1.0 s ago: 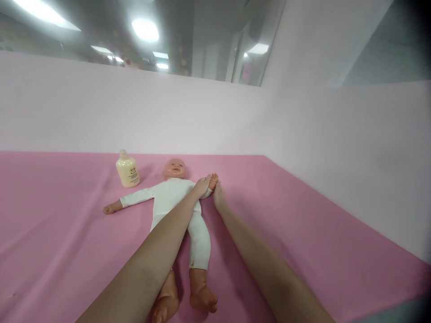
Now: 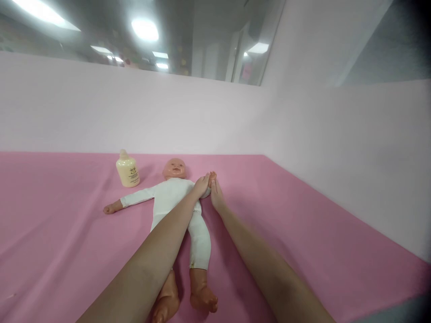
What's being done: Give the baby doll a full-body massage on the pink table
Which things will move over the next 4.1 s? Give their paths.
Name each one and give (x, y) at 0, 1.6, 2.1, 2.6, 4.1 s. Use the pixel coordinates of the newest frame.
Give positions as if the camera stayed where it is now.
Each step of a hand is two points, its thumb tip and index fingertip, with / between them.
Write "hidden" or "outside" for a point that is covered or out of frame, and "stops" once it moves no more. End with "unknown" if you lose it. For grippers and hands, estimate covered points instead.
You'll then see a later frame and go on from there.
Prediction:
right hand: (212, 178)/(212, 171) (212, 184)/(210, 174) (213, 181)/(210, 173) (211, 180)/(219, 170) (218, 181)/(234, 176)

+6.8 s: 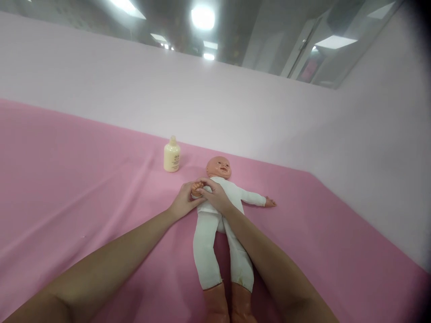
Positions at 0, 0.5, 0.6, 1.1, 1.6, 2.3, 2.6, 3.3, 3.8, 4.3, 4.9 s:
left hand: (204, 196)/(202, 186) (193, 186)/(200, 192) (193, 187)/(200, 193) (200, 191)/(200, 196) (195, 186)/(201, 185) (200, 195)/(205, 183) (203, 198)/(207, 185) (200, 194)/(198, 177) (196, 195)/(201, 181) (201, 194)/(203, 183) (197, 192)/(198, 183)
right hand: (199, 188)/(193, 180) (196, 191)/(191, 180) (196, 190)/(191, 181) (199, 185)/(194, 183) (198, 186)/(193, 175) (199, 196)/(195, 191) (200, 197)/(201, 195) (196, 197)/(192, 192) (201, 185)/(194, 188) (200, 186)/(196, 186) (198, 190)/(192, 186)

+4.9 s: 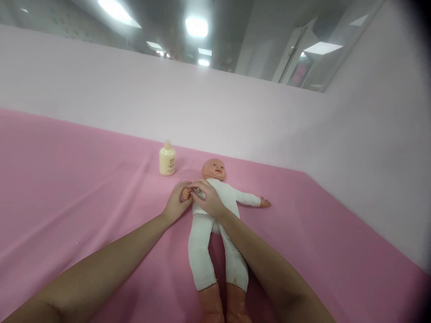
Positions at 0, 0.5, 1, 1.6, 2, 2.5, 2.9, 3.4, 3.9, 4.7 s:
right hand: (193, 192)/(187, 188) (193, 194)/(188, 193) (192, 192)/(186, 187) (192, 198)/(182, 192) (192, 205)/(190, 208) (189, 207)/(188, 209) (190, 207)/(189, 206) (191, 206)/(194, 208) unknown

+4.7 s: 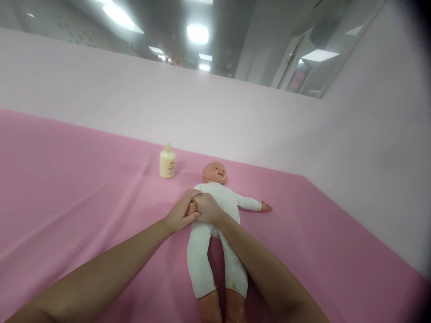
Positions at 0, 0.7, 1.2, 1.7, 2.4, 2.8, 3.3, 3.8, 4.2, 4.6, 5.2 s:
left hand: (199, 212)/(202, 191) (199, 211)/(201, 191) (199, 211)/(201, 191) (201, 213)/(200, 191) (200, 211)/(200, 191) (200, 212)/(200, 191) (200, 212)/(199, 188) (199, 212)/(195, 183) (196, 211)/(200, 189) (193, 209)/(202, 192) (191, 203)/(200, 191)

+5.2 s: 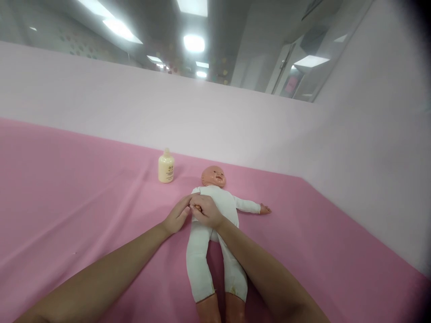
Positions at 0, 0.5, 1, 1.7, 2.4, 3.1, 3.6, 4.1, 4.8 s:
baby doll in white suit: (214, 215) (214, 215) (214, 215) (215, 221) (220, 225) (215, 221) stops
left hand: (190, 207)/(199, 194) (194, 211)/(200, 195) (191, 198)/(190, 189) (182, 194)/(186, 193) (193, 238)/(206, 247) (205, 283)/(220, 283) (205, 280)/(205, 291) (196, 253)/(220, 294) (196, 272)/(205, 292)
right hand: (192, 207)/(198, 211) (197, 195)/(193, 207) (206, 186)/(197, 184) (196, 228)/(189, 217) outside outside/(216, 298) outside/(221, 315) outside/(217, 322) outside

